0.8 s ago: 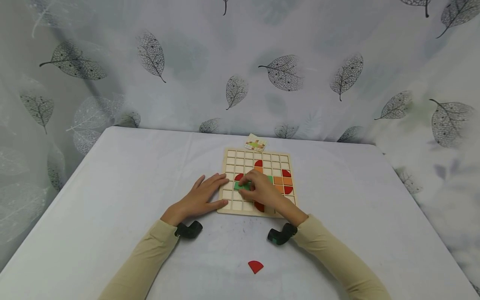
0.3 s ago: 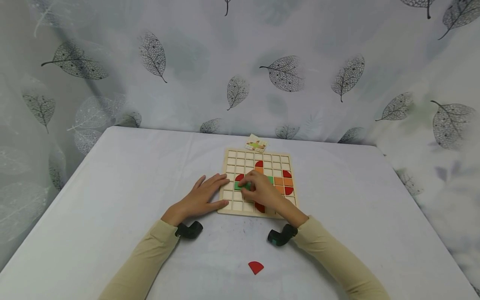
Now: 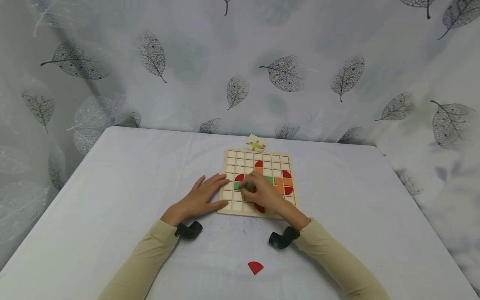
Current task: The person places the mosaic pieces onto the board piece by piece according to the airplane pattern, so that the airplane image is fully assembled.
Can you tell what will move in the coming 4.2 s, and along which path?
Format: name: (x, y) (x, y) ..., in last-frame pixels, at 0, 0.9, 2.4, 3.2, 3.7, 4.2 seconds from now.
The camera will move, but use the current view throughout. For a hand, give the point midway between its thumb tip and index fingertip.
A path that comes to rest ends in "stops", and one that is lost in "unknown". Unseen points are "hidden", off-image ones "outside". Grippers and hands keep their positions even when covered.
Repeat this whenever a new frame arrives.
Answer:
red quarter-circle mosaic piece: (256, 268) (256, 268) (252, 264) (248, 255) (244, 241) (240, 224)
right hand: (242, 191) (241, 211) (255, 265) (250, 260) (246, 246) (242, 227)

